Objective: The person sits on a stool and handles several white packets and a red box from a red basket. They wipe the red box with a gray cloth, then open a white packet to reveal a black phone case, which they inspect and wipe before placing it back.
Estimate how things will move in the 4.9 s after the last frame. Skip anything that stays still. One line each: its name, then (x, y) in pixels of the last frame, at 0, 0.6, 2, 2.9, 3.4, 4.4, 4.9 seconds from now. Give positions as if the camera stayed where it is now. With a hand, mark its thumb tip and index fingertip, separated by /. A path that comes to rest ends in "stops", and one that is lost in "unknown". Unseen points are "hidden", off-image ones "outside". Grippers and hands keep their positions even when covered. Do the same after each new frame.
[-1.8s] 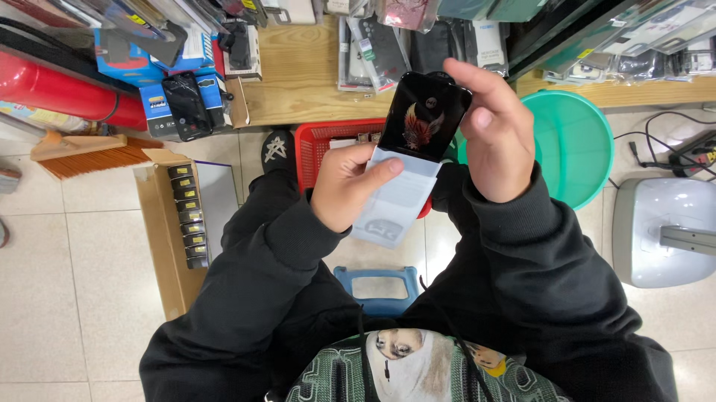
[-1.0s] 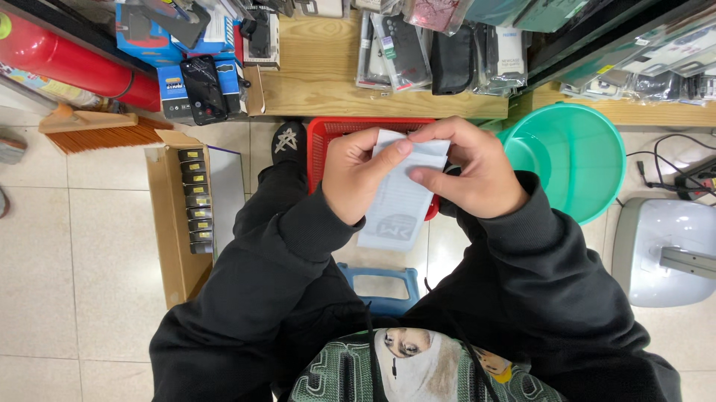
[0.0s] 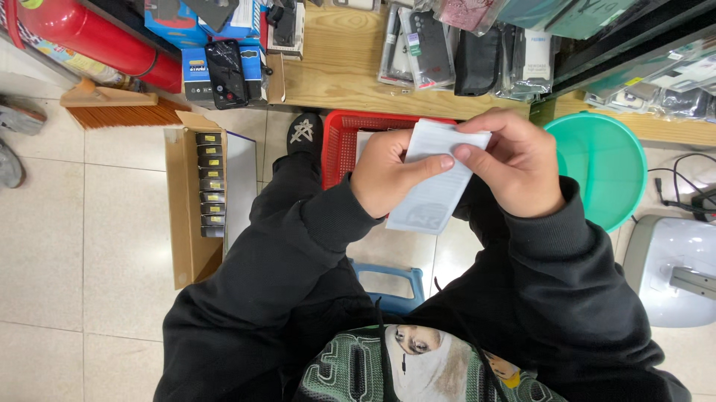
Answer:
white packet: (435, 176) (396, 159) (369, 157) hidden hidden hidden hidden
stack of white packets: (365, 145) (365, 145) (365, 145) (366, 134) (367, 129) (459, 79) (476, 54)
left hand: (460, 155)/(445, 162) (370, 72)/(390, 90) (362, 156)/(358, 149) (389, 167)/(356, 145) (379, 162)/(348, 140) (412, 85)/(440, 95) (424, 73)/(452, 78)
right hand: (453, 148)/(458, 127) (379, 217)/(380, 227) (524, 177)/(504, 190) (516, 183)/(501, 184) (500, 178)/(489, 180) (444, 107)/(452, 93) (452, 100)/(466, 72)

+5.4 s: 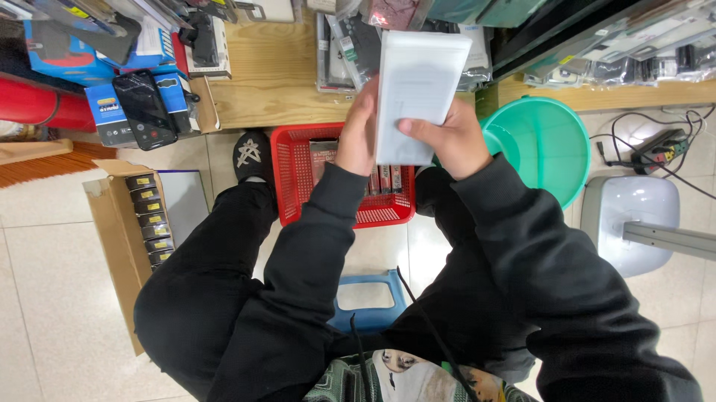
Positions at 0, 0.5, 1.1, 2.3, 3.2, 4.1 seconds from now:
stack of white packets: (418, 97) (428, 79) (354, 164) (370, 158) (373, 156) (379, 146)
left hand: (372, 94)/(400, 72) (417, 77)/(445, 60) (340, 181)/(329, 129) (318, 173)/(330, 128) (326, 165)/(328, 130) (304, 145)/(318, 111)
right hand: (402, 123)/(400, 95) (428, 119)/(425, 123) (390, 176)/(384, 191) (420, 162)/(409, 170) (416, 162)/(400, 171) (433, 155)/(417, 158)

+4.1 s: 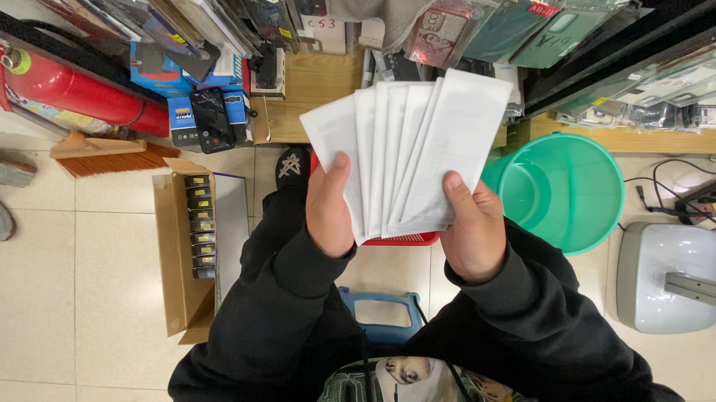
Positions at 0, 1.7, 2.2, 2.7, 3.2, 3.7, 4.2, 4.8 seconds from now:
stack of white packets: (408, 156) (537, 172) (523, 165) (534, 125) (536, 133) (514, 173) (585, 188) (563, 221)
red screen protector box: hidden (361, 199) (367, 188) (365, 133) (396, 177) (403, 198) (412, 199) (411, 197)
left hand: (346, 146)/(360, 122) (372, 111)/(393, 99) (365, 191)/(353, 195) (363, 158)/(348, 144) (404, 214)/(376, 137) (406, 215)/(386, 201) (407, 216)/(375, 203) (410, 215)/(377, 205)
right hand: (456, 168)/(441, 170) (518, 210)/(524, 161) (537, 165)/(529, 147) (492, 172)/(505, 132) (478, 180)/(496, 137) (467, 219)/(468, 183) (527, 215)/(533, 188) (493, 230)/(513, 194)

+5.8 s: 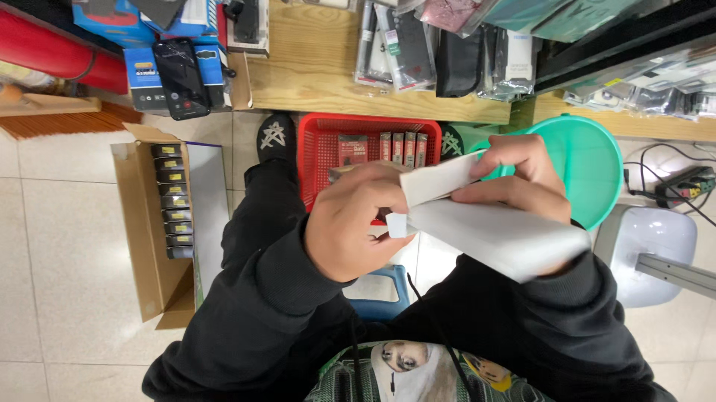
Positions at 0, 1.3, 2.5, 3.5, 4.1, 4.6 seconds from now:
red screen protector box: (412, 199) (436, 239) (436, 245) (359, 266) (89, 321) (308, 192)
left hand: (416, 222)/(403, 201) (415, 221)/(414, 198) (411, 240)/(429, 233) (346, 289)/(342, 265) (78, 347)/(46, 337) (207, 198)/(190, 181)
right hand: (456, 204)/(454, 196) (468, 235)/(492, 211) (506, 231)/(465, 225) (494, 253)/(500, 194) (471, 208)/(456, 186) (395, 245)/(385, 181)

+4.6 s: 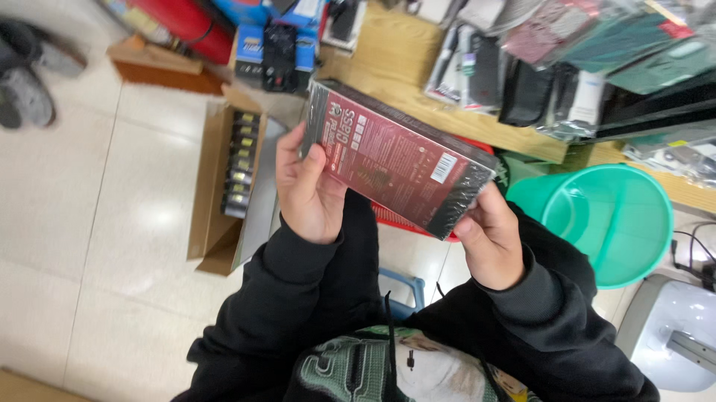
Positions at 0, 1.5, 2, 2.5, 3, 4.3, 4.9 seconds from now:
red screen protector box: (394, 160) (134, 218) (205, 230) (210, 236) (227, 222) (235, 218) (235, 218)
red screen protector box: (404, 168) (404, 168) (404, 168) (404, 168) (404, 168) (407, 162) (432, 106)
left hand: (313, 144)/(301, 129) (147, 244)/(52, 209) (227, 242)/(176, 223) (232, 246)/(184, 226) (234, 221)/(209, 223) (324, 253)/(316, 223) (347, 136)/(345, 112)
right hand: (457, 224)/(460, 168) (469, 234)/(473, 219) (482, 220)/(482, 209) (468, 211)/(466, 203) (464, 212)/(460, 203) (387, 172)/(421, 151) (418, 139)/(454, 83)

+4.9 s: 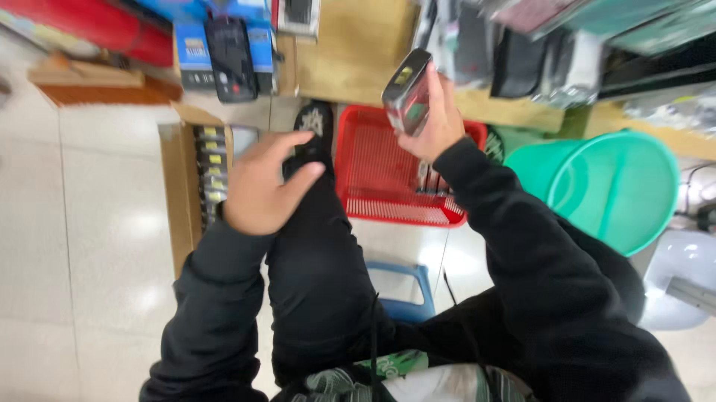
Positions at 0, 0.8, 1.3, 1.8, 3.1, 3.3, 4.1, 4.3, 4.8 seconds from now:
red screen protector box: (411, 95) (509, 233) (552, 214) (450, 228) (444, 197) (439, 238) (427, 228) (476, 268) (470, 205)
gray cloth: hidden outside outside outside (468, 287) (524, 249) (493, 254) (595, 239) (503, 317)
left hand: (319, 165)/(311, 133) (530, 255)/(524, 194) (568, 273)/(557, 165) (469, 203)/(433, 135) (409, 167)/(421, 100) (427, 194)/(466, 174) (401, 176)/(463, 176) (475, 226)/(511, 161) (440, 149)/(498, 79)
right hand: (399, 132)/(433, 65) (502, 309)/(530, 235) (564, 235)/(593, 195) (563, 4)/outside (447, 346)/(408, 280) (482, 320)/(460, 223) (461, 309)/(452, 234) (564, 265)/(550, 174) (466, 364)/(454, 311)

